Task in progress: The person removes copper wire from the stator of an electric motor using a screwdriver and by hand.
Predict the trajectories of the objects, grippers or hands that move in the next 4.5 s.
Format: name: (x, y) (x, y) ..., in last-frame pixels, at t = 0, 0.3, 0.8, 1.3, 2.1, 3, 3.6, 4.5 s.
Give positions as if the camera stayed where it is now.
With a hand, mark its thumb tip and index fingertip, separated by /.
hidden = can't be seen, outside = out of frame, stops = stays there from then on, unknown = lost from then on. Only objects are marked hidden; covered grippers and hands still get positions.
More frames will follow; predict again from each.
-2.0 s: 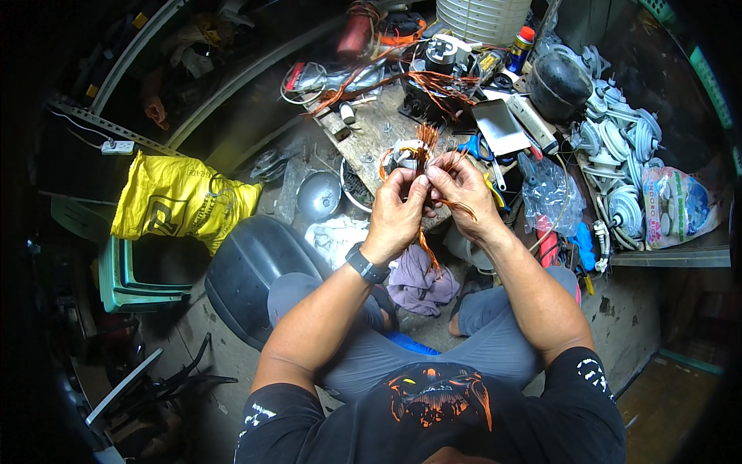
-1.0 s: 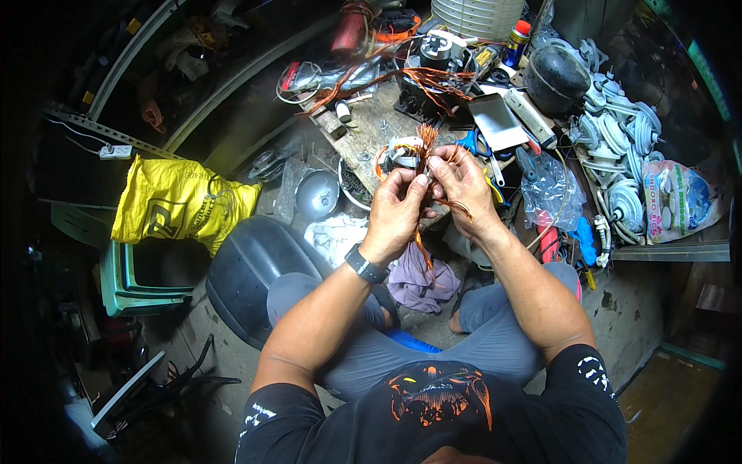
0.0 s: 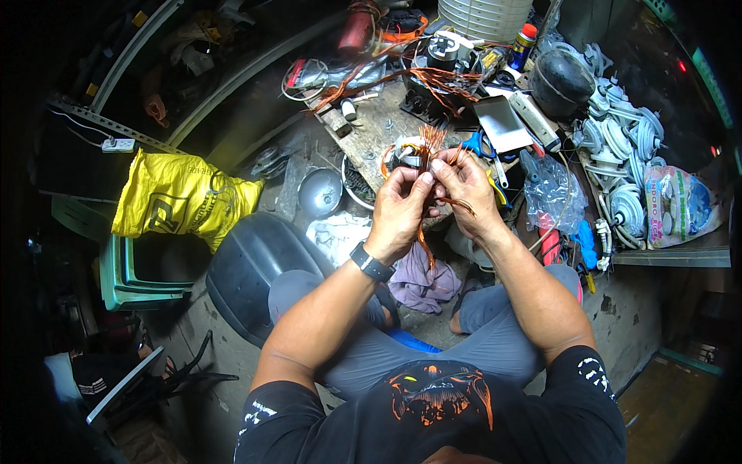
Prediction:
left hand: (428, 175)/(430, 179) (428, 175)/(431, 178) (423, 172)/(431, 175) (423, 172)/(429, 173) (427, 175)/(431, 178) (429, 175)/(433, 176) (432, 175)/(433, 177) (441, 192)/(435, 190)
right hand: (437, 163)/(436, 161) (436, 165)/(434, 165) (438, 163)/(434, 166) (443, 162)/(440, 160) (443, 162)/(438, 158) (449, 156)/(447, 156) (460, 158)/(457, 161) (472, 182)/(465, 192)

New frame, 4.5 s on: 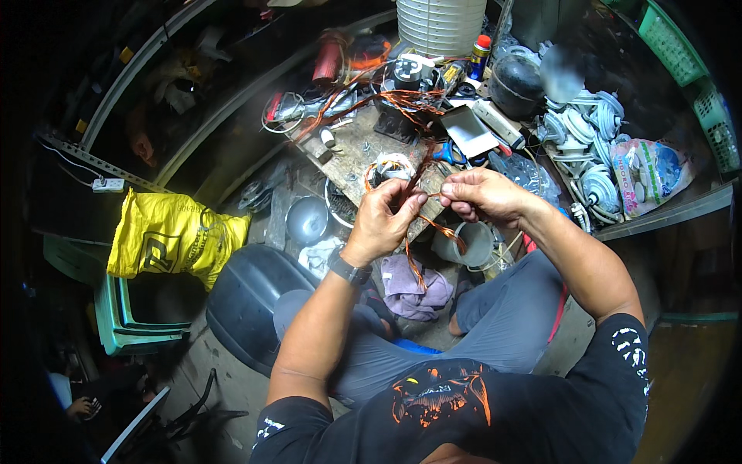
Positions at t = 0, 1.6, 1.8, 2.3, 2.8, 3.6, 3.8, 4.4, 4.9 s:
bundle of copper wire strands: (408, 197) (411, 204) (413, 207) (418, 215) (420, 215) (411, 208) (419, 216) (415, 209) (403, 207)
left hand: (422, 198)/(416, 198) (425, 200)/(431, 199) (427, 201)/(433, 205) (435, 211)/(436, 217) (436, 215)/(436, 217) (430, 204)/(431, 210) (435, 216)/(431, 217) (429, 208)/(426, 205) (414, 198)/(418, 205)
right hand: (448, 185)/(442, 195) (453, 189)/(451, 184) (460, 189)/(458, 188) (464, 191)/(461, 194) (471, 188)/(464, 190) (463, 211)/(452, 184) (458, 216)/(457, 208) (453, 214)/(452, 202) (459, 209)/(454, 214)

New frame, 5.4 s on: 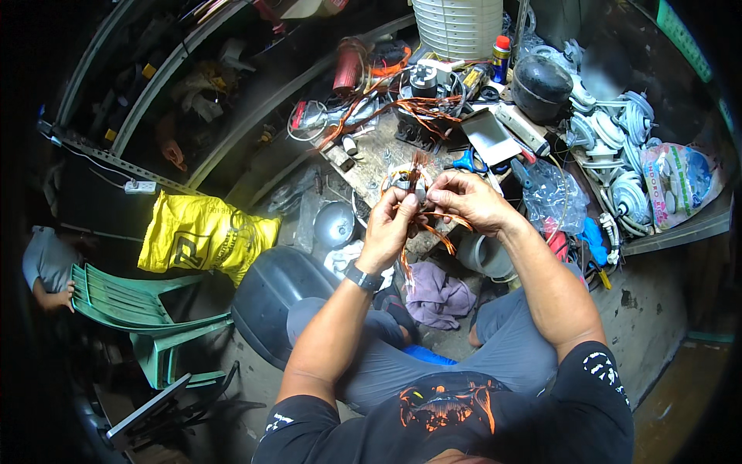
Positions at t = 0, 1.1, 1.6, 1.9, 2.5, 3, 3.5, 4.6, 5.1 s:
left hand: (413, 198)/(416, 203) (428, 201)/(431, 201) (427, 198)/(435, 199) (427, 197)/(433, 197) (425, 199)/(431, 197) (426, 200)/(434, 202) (426, 202)/(429, 201) (423, 198)/(430, 197) (422, 198)/(427, 198)
right hand: (433, 196)/(430, 199) (432, 193)/(433, 196) (440, 188)/(441, 189) (439, 185)/(438, 186) (434, 189)/(436, 191) (434, 189)/(434, 190) (431, 193)/(432, 195) (433, 189)/(435, 193) (436, 187)/(436, 186)

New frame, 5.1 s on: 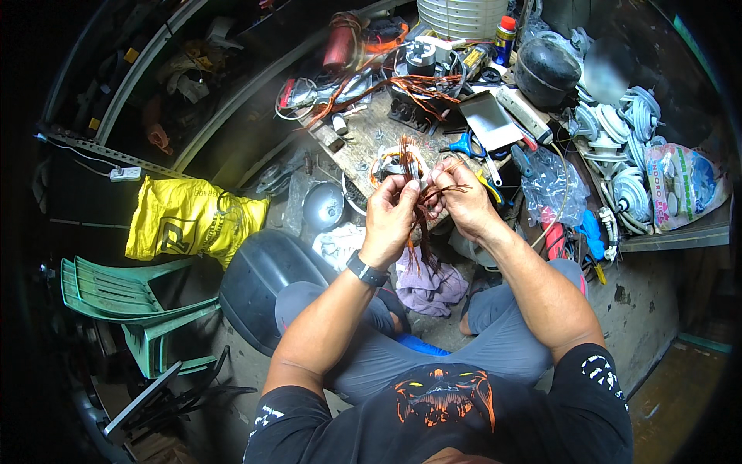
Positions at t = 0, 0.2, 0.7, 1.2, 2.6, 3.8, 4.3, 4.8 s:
right hand: (431, 173)/(430, 171) (427, 173)/(426, 171) (429, 171)/(428, 171) (428, 173)/(427, 176) (432, 171)/(435, 174) (445, 164)/(444, 161) (460, 189)/(445, 177) (477, 210)/(457, 174)

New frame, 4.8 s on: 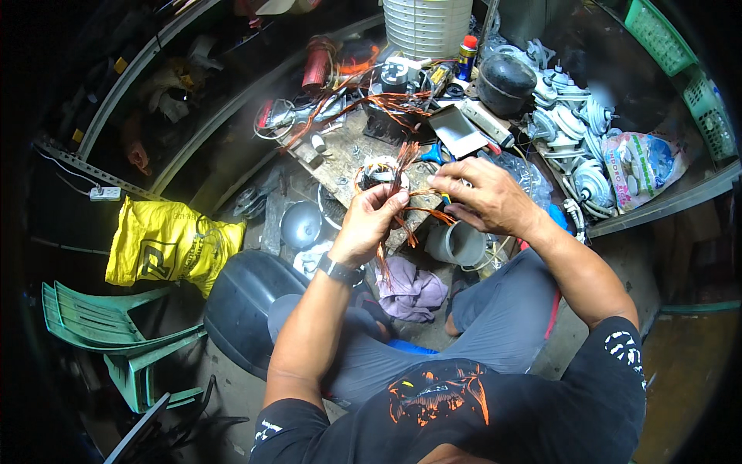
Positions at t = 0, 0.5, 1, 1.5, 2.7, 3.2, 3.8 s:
left hand: (405, 193)/(408, 196) (416, 207)/(413, 202) (411, 194)/(413, 196) (407, 195)/(406, 205) (399, 190)/(407, 193) stops
right hand: (456, 206)/(437, 175) (444, 200)/(444, 212) (447, 210)/(445, 212) (460, 152)/(452, 147) (408, 186)/(409, 186) (409, 180)/(410, 180) (408, 185)/(407, 187)

